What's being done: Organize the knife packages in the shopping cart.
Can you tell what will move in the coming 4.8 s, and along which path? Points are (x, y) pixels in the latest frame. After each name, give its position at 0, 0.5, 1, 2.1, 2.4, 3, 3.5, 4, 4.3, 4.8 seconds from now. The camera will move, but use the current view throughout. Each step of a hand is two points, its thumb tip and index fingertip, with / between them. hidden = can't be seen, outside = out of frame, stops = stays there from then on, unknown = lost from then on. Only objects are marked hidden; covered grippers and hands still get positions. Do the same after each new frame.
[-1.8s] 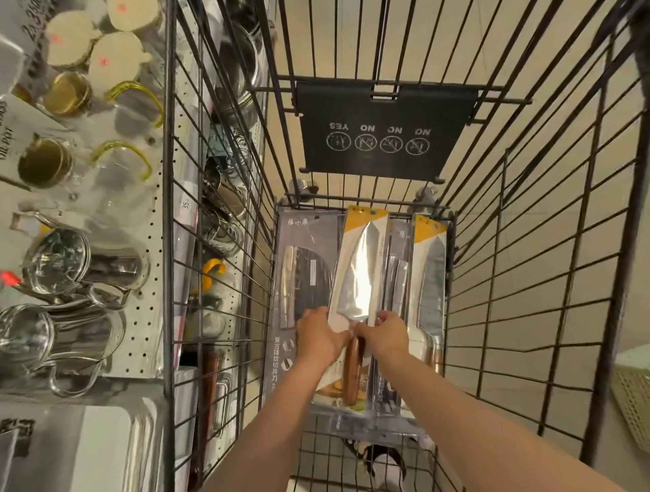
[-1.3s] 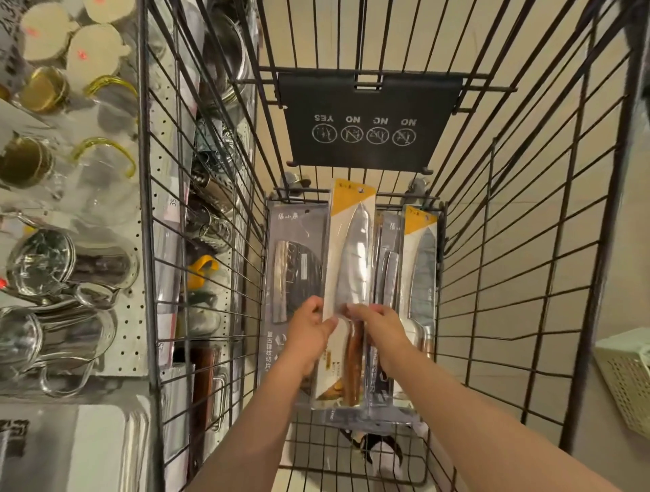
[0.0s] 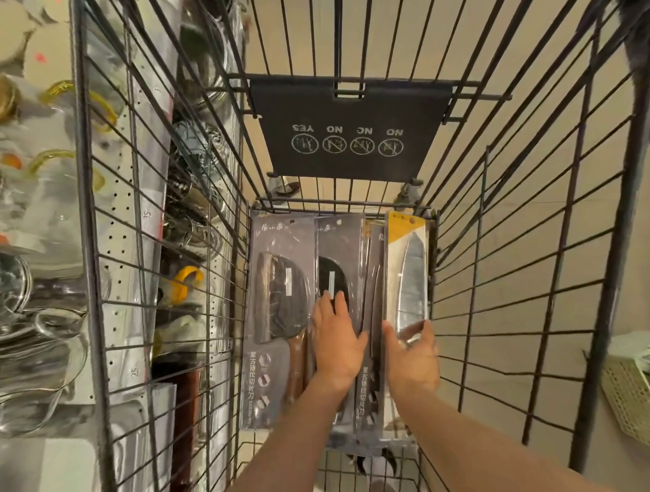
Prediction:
gray cleaver package: (339, 320) (339, 320) (348, 314) (375, 317) (380, 320) (291, 336) (275, 327) (267, 334) (261, 337) (261, 337)
left hand: (364, 323)/(336, 285) (365, 326)/(332, 280) (366, 340)/(349, 299) (331, 305)/(308, 286) (327, 304)/(309, 289) (294, 303)/(264, 284) (277, 316)/(249, 289) (295, 334)/(290, 292) (316, 344)/(289, 296) (329, 344)/(340, 306)
right hand: (386, 320)/(425, 321) (390, 321)/(408, 305) (342, 293)/(350, 300) (387, 268)/(391, 286) (393, 267)/(399, 294) (320, 292)/(346, 286) (282, 321)/(322, 288) (289, 315)/(316, 283) (339, 311)/(346, 277) (352, 320)/(363, 279)

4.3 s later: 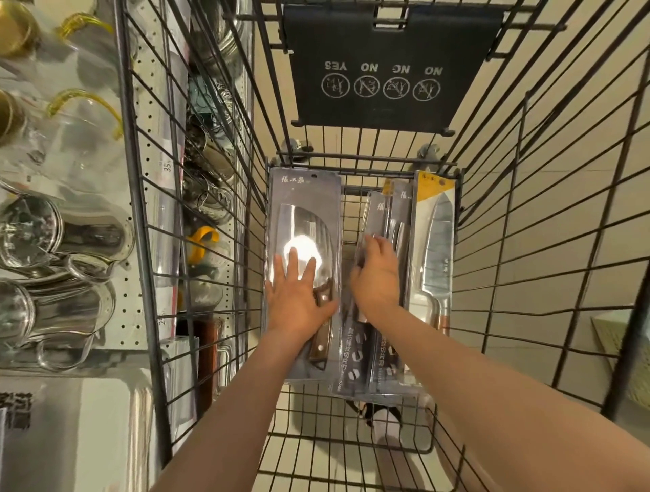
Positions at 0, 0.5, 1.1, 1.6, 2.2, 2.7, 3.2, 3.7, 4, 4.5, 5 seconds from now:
gray cleaver package: (366, 294) (366, 294) (367, 284) (376, 279) (347, 280) (332, 284) (346, 266) (322, 265) (312, 262) (299, 269) (305, 263)
left hand: (339, 297)/(312, 251) (351, 297)/(362, 262) (370, 283)/(353, 249) (380, 274)/(362, 269) (338, 282)/(310, 256) (324, 278)/(293, 241) (304, 248)/(292, 237) (322, 263)/(277, 260) (320, 262)/(279, 255) (326, 262)/(287, 255) (343, 268)/(294, 242)
right hand: (362, 266)/(368, 233) (373, 276)/(384, 236) (385, 277)/(407, 231) (386, 277)/(404, 229) (380, 276)/(391, 233) (336, 243)/(340, 255) (357, 231)/(371, 249) (337, 228)/(353, 246) (332, 225)/(350, 239) (315, 242)/(331, 247) (337, 252)/(341, 261)

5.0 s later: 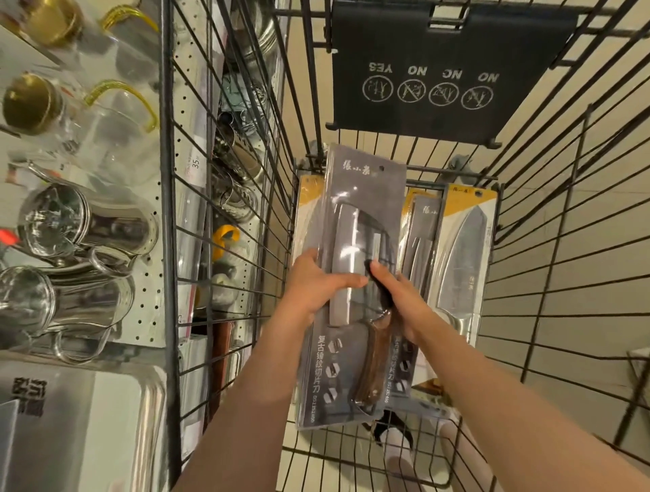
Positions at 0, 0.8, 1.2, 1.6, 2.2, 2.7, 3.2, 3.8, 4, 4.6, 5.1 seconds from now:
gray cleaver package: (353, 289) (395, 296) (395, 302) (395, 307) (395, 293) (393, 292) (381, 284) (331, 286) (328, 293) (333, 295) (320, 277)
bunch of yellow knife packages: (308, 218) (313, 259) (314, 262) (311, 259) (309, 254) (310, 262) (302, 247) (287, 229) (288, 229) (303, 249) (322, 249)
left hand: (370, 281)/(318, 249) (333, 260)/(328, 256) (330, 276)/(316, 238) (335, 282)/(315, 228) (328, 280)/(304, 217) (323, 268)/(286, 224) (300, 260)/(272, 194) (290, 257)/(252, 186) (291, 255)/(253, 183) (305, 268)/(269, 196) (326, 262)/(295, 201)
right hand: (364, 264)/(365, 273) (423, 249)/(409, 260) (422, 267)/(406, 276) (428, 269)/(408, 284) (418, 263)/(395, 263) (419, 263)/(396, 258) (390, 252)/(386, 256) (323, 250)/(346, 253) (319, 249)/(359, 258) (324, 254)/(355, 276) (314, 213)/(308, 205)

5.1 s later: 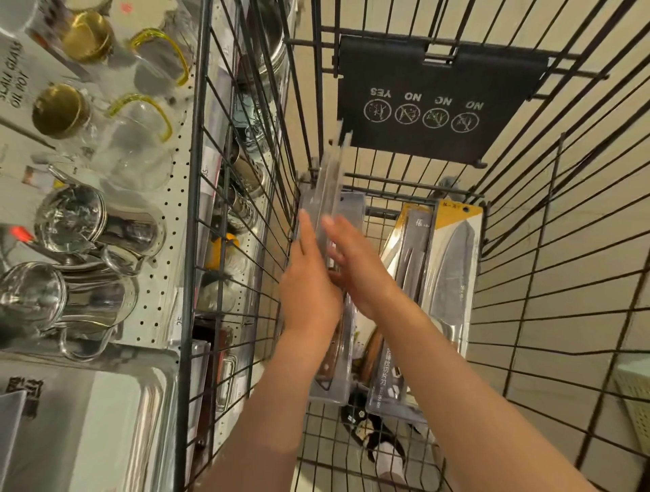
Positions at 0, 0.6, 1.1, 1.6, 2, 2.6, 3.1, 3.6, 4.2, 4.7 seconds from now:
bunch of yellow knife packages: (325, 254) (367, 255) (376, 266) (426, 296) (447, 318) (450, 319) (450, 313) (450, 307) stops
gray cleaver package: (406, 289) (406, 289) (406, 289) (406, 289) (406, 289) (406, 307) (397, 300) (373, 284) (374, 286) (341, 282)
left hand: (328, 265)/(302, 207) (380, 271)/(352, 237) (372, 259)/(375, 257) (422, 294)/(429, 280) (439, 313)/(446, 305) (411, 292)/(403, 293) (400, 278)/(385, 269) (373, 268)/(350, 256) (379, 277)/(363, 278) (343, 248)/(321, 237)
right hand: (321, 217)/(314, 211) (363, 217)/(360, 218) (386, 219)/(375, 214) (383, 254)/(456, 234) (417, 268)/(477, 258) (418, 271)/(487, 257) (423, 270)/(492, 257) (421, 268)/(491, 255) (413, 270)/(486, 258) (414, 270)/(484, 255)

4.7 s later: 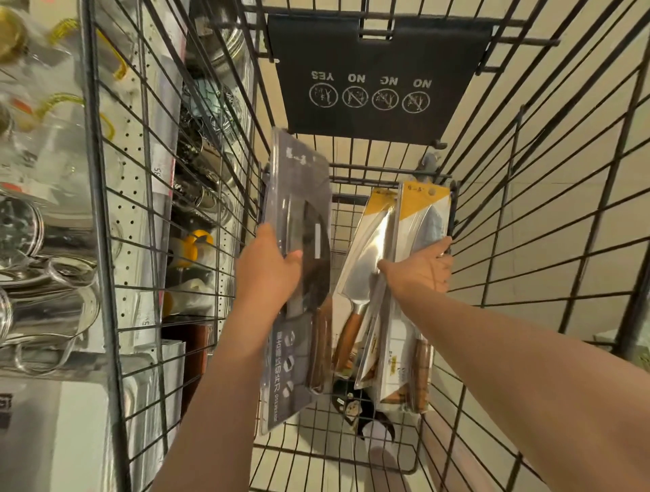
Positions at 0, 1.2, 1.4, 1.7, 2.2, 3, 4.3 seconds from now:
left hand: (297, 244)/(275, 234) (324, 252)/(289, 221) (335, 275)/(290, 223) (324, 277)/(326, 217) (364, 293)/(341, 258) (376, 258)/(357, 265) (383, 279)/(360, 279)
right hand: (379, 259)/(450, 239) (377, 259)/(447, 238) (377, 258)/(447, 237) (375, 258)/(444, 237) (387, 258)/(452, 239) (376, 243)/(444, 238) (396, 235)/(427, 249)

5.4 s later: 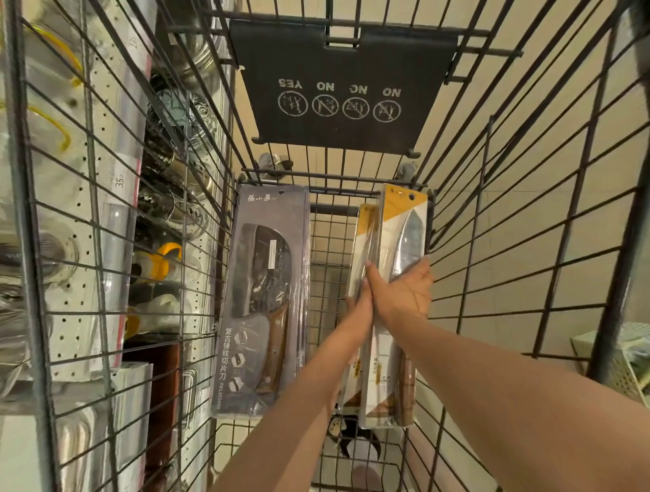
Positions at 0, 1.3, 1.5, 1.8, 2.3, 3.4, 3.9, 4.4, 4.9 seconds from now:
bunch of yellow knife packages: (396, 304) (405, 307) (405, 306) (402, 306) (401, 305) (399, 309) (391, 313) (390, 305) (404, 272)
yellow chef's knife package: (357, 304) (363, 307) (361, 306) (357, 305) (356, 305) (351, 285) (333, 281) (325, 291) (282, 280)
left hand: (374, 266)/(369, 286) (383, 286)/(361, 282) (372, 283)/(355, 282) (363, 283)/(345, 281) (355, 283)/(343, 281) (352, 286)/(351, 280) (332, 290)/(333, 278) (328, 297)/(331, 286) (300, 297)/(296, 271)
right hand: (368, 262)/(430, 255) (391, 263)/(431, 252) (387, 265)/(428, 251) (378, 270)/(424, 252) (373, 275)/(423, 253) (394, 280)/(419, 279) (362, 310)/(417, 289) (356, 309)/(398, 288) (336, 272)/(407, 257)

